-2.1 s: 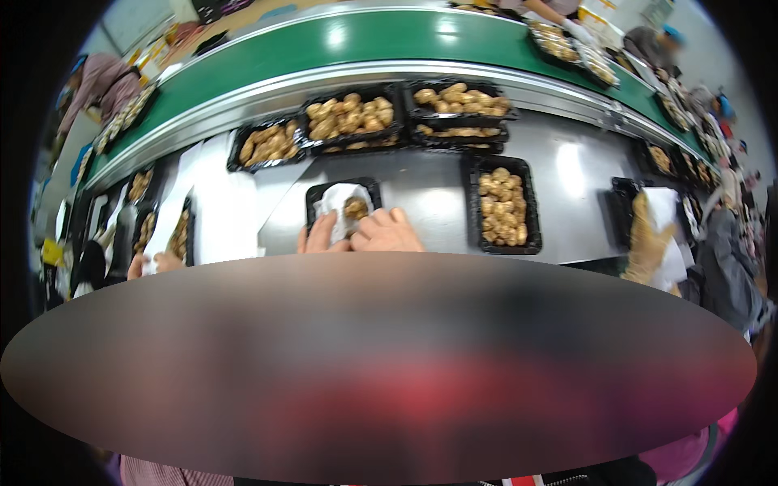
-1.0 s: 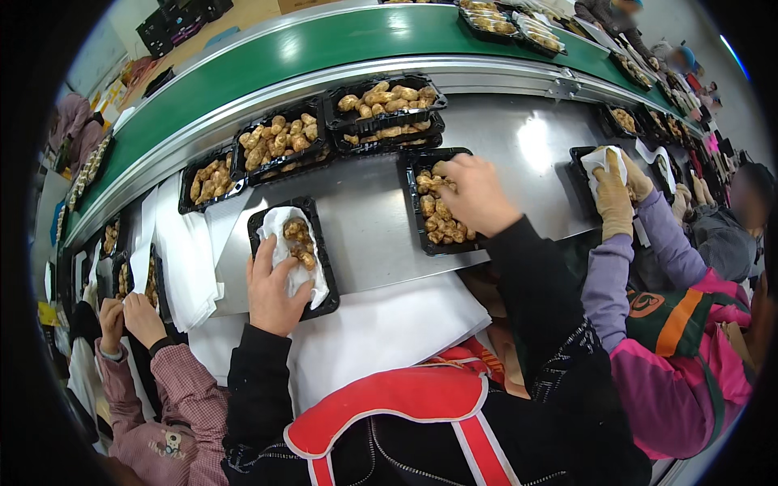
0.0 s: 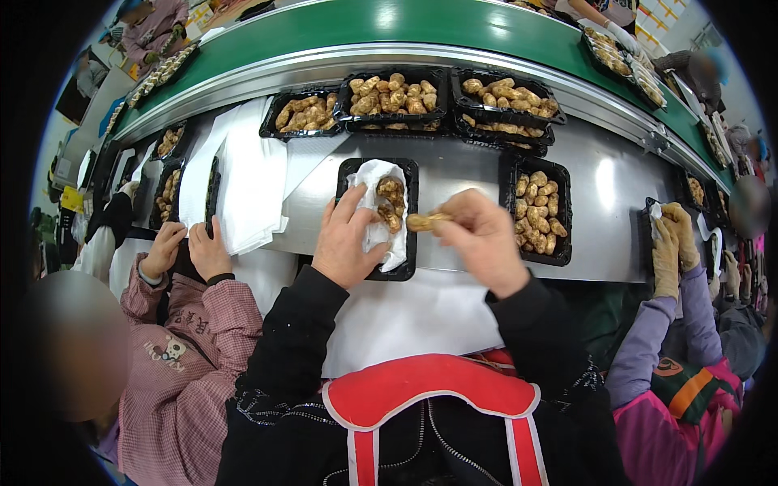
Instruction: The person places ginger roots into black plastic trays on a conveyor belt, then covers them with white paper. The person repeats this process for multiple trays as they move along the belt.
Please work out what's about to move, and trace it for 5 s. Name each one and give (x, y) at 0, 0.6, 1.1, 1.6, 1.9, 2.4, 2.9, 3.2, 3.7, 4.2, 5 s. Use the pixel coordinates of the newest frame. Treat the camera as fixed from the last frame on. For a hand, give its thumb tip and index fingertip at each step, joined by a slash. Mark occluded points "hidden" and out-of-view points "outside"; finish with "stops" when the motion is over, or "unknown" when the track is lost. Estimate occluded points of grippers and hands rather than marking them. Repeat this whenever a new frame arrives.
ginger piece: (424, 222) (379, 223) (383, 222) (387, 221) stops
ginger piece: hidden hidden hidden hidden hidden hidden (541, 195) (500, 202) (385, 232) (385, 230) (383, 251)
left hand: (382, 245)/(375, 219) (376, 243)/(371, 220) (371, 238)/(372, 221) (371, 237)/(371, 220) (374, 236)/(369, 225) (373, 235)/(368, 225) (375, 235)/(370, 225) (377, 233)/(373, 223) (372, 228)/(373, 218) (372, 237)/(372, 221) unknown
right hand: (439, 223)/(440, 216) (384, 247)/(381, 240) (383, 248)/(381, 243) (386, 247)/(379, 238) (496, 186)/(490, 180) (541, 197)/(532, 187) (544, 198)/(545, 196) (508, 206)/(509, 201) (395, 251)/(391, 246) (394, 257)/(386, 254) (529, 225)/(526, 210)

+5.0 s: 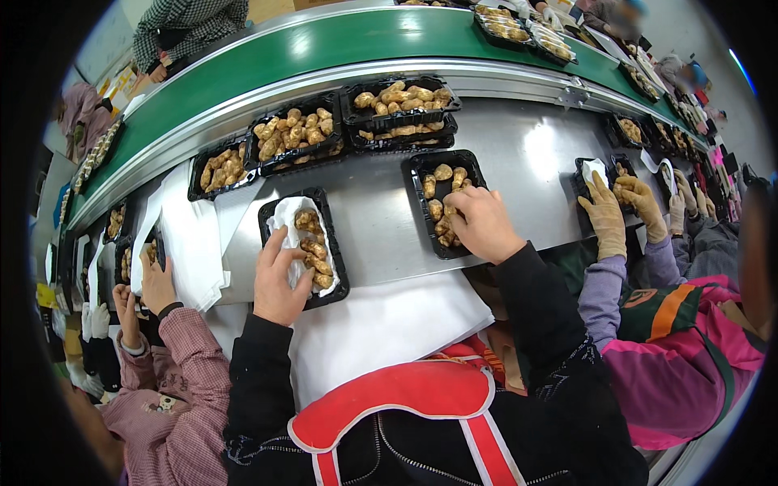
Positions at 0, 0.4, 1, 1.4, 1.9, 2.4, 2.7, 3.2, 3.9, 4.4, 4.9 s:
right hand: (455, 216)/(448, 202) (471, 214)/(465, 208) (476, 225)/(473, 213) (487, 194)/(480, 184) (486, 182)/(483, 178) (486, 187)/(480, 178) (474, 190)/(471, 180) (475, 186)/(475, 178) (458, 175)/(461, 170) (458, 199)/(461, 198) (473, 228)/(472, 221)

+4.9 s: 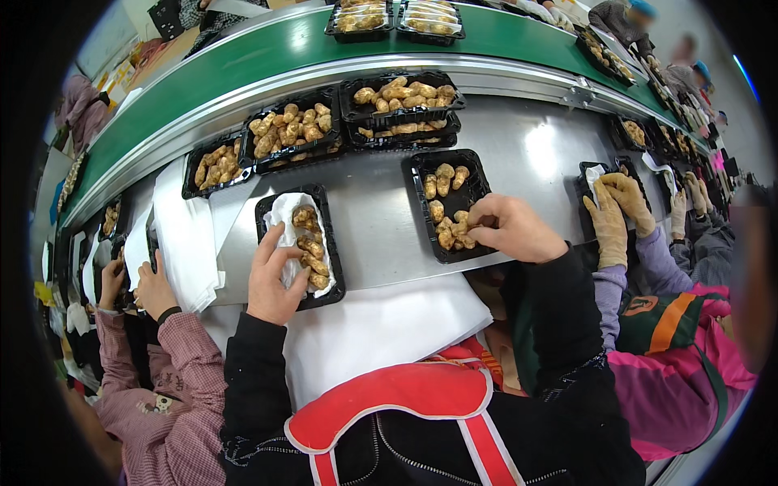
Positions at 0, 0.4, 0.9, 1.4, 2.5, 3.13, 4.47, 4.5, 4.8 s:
ginger piece: hidden (481, 214) (489, 188) (485, 215) hidden hidden hidden hidden hidden
ginger piece: hidden hidden hidden hidden (487, 177) (429, 175) stops
right hand: (475, 231)/(474, 223) (493, 215)/(490, 204) (503, 193)/(492, 190) (497, 219)/(489, 217) (487, 176)/(483, 168) (429, 173)/(432, 166) (490, 186)/(481, 178) (491, 187)/(481, 178) (499, 184)/(485, 180)

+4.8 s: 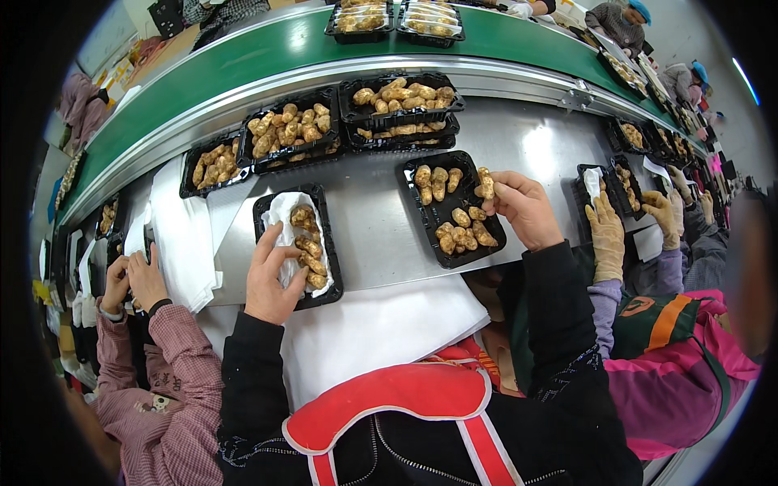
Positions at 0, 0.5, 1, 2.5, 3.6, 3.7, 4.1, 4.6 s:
ginger piece: (486, 185) (455, 166) stops
right hand: (496, 185)/(483, 181) (455, 173)/(463, 167) (494, 190)/(496, 188) (456, 199)/(456, 190) (456, 165)/(453, 158) (455, 165)/(451, 157) (454, 212)/(457, 205) (475, 197)/(469, 179)

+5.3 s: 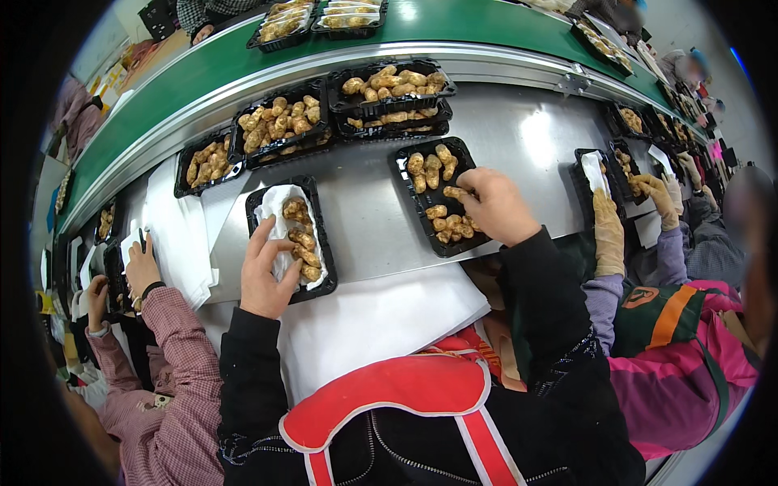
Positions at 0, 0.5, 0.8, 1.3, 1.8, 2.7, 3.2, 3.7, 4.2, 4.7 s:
ginger piece: hidden hidden (466, 188) (328, 228) (301, 218) (301, 221) (301, 221) (295, 216) hidden hidden
left hand: (293, 264)/(289, 249) (293, 264)/(289, 249) (295, 262)/(289, 246) (299, 259)/(294, 237) (302, 256)/(290, 223) (293, 259)/(290, 221) (293, 261)/(284, 217) (287, 262)/(291, 226) stops
right hand: (463, 191)/(463, 184) (458, 223)/(448, 209) (469, 184)/(458, 172) (342, 240)/(338, 230) (312, 224)/(305, 220) (314, 226)/(307, 224) (310, 219)/(303, 219) (304, 230)/(303, 228) (474, 215)/(484, 203) (488, 183)/(473, 181)

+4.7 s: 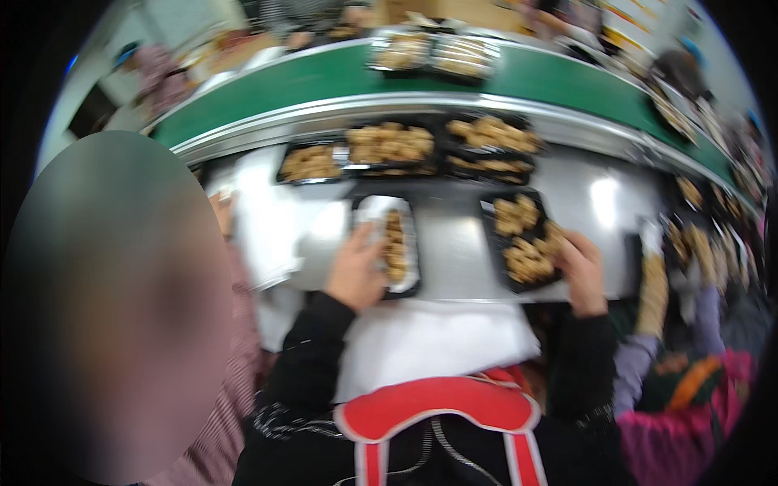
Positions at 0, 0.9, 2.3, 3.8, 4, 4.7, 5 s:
right hand: (562, 240)/(550, 237) (557, 254)/(558, 246) (549, 268)/(548, 263) (551, 236)/(549, 223) (539, 258)/(536, 247) (535, 261)/(535, 255) (540, 257)/(538, 252)

